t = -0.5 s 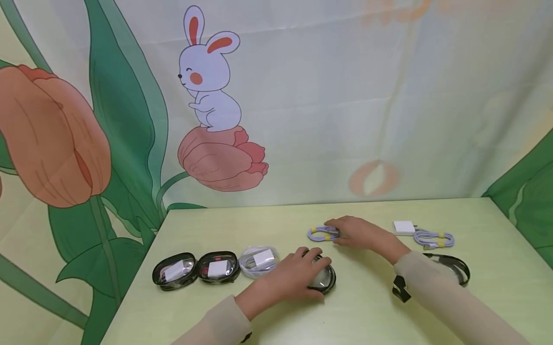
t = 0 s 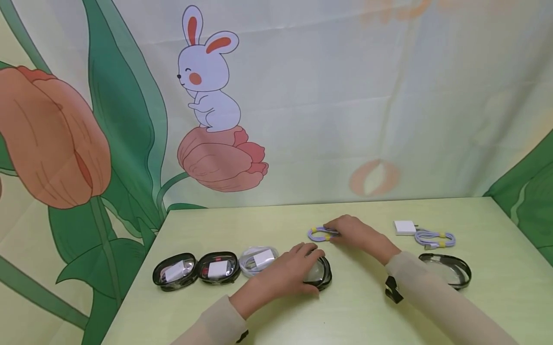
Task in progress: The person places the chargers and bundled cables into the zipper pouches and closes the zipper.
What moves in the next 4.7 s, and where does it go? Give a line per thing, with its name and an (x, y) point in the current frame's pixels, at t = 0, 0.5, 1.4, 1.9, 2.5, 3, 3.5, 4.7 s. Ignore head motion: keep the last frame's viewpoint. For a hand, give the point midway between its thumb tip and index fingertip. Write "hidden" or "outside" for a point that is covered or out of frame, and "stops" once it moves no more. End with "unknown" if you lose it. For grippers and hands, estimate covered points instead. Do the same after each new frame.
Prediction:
black zipper pouch with clear lid: (317, 271) (317, 271) (317, 270) (317, 271) (317, 269) (317, 269) (317, 264) (314, 260)
coiled lavender cable with yellow ties: (323, 234) (323, 234) (323, 228) (325, 229) (327, 231) (330, 235) (323, 246) hidden
right hand: (316, 226) (316, 229) (316, 223) (318, 223) (319, 227) (320, 230) (313, 237) (308, 244)

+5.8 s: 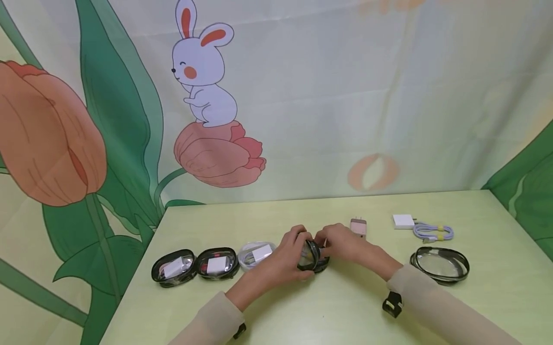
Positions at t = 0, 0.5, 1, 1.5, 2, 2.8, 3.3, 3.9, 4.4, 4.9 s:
pink charger: (358, 227) (358, 227) (356, 229) (354, 230) (353, 229) (352, 229) (352, 228) (350, 227) (344, 229) (335, 233)
right hand: (308, 241) (333, 222) (341, 222) (338, 224) (338, 223) (337, 224) (338, 224) (337, 223) (331, 225) (323, 231)

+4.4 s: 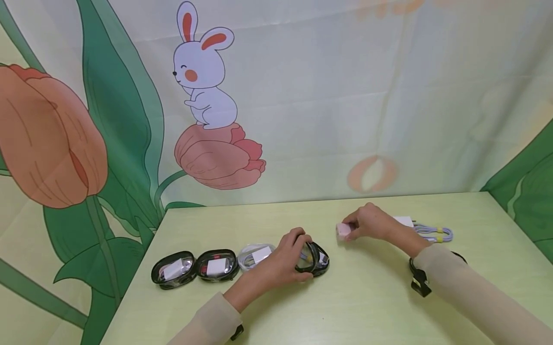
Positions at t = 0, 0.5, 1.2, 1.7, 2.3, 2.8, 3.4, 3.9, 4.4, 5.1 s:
pink charger: (344, 230) (334, 235) (325, 241) (320, 245) (318, 249) hidden hidden hidden hidden hidden
right hand: (331, 227) (322, 232) (314, 237) (309, 241) (303, 243) (303, 245) (307, 245) (315, 232) (319, 226) (314, 230)

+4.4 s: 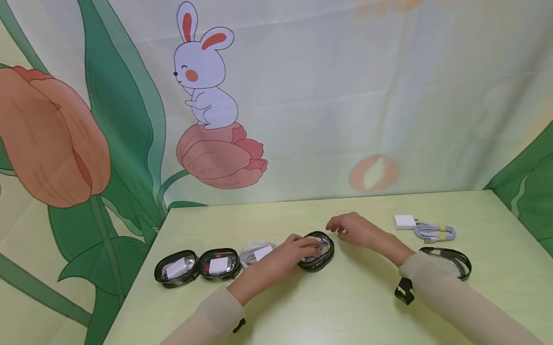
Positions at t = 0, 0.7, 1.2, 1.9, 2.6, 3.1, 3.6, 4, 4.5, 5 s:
right hand: (320, 226) (315, 229) (318, 232) (317, 235) (323, 248) (324, 242) (321, 235) (321, 240) (318, 246) (315, 251)

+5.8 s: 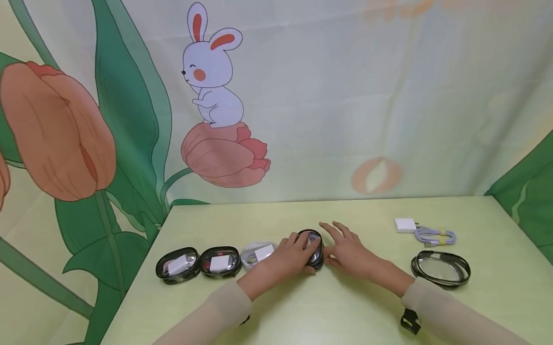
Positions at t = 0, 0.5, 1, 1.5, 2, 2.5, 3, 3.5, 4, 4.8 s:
left hand: (307, 247) (307, 243) (308, 242) (304, 243) (302, 242) (297, 242) (297, 244) (302, 252) (318, 258) (344, 266)
right hand: (315, 252) (319, 241) (318, 253) (319, 245) (317, 252) (313, 255) (314, 257) (324, 244) (346, 239) (371, 231)

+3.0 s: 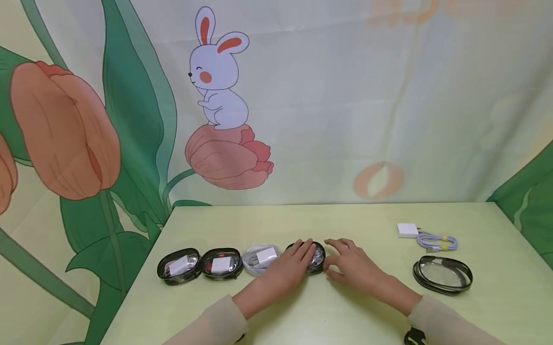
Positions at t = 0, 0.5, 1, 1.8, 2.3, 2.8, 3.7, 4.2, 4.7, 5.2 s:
black zipper pouch with clear lid: (442, 274) (442, 274) (442, 274) (442, 274) (442, 274) (445, 274) (431, 274) (412, 265) (412, 270) (405, 268)
left hand: (299, 247) (304, 255) (319, 261) (346, 269) (374, 277) (398, 272) (392, 268) (396, 272) (403, 268) (397, 264)
right hand: (316, 261) (326, 248) (348, 242) (373, 234) (391, 233) (410, 232) stops

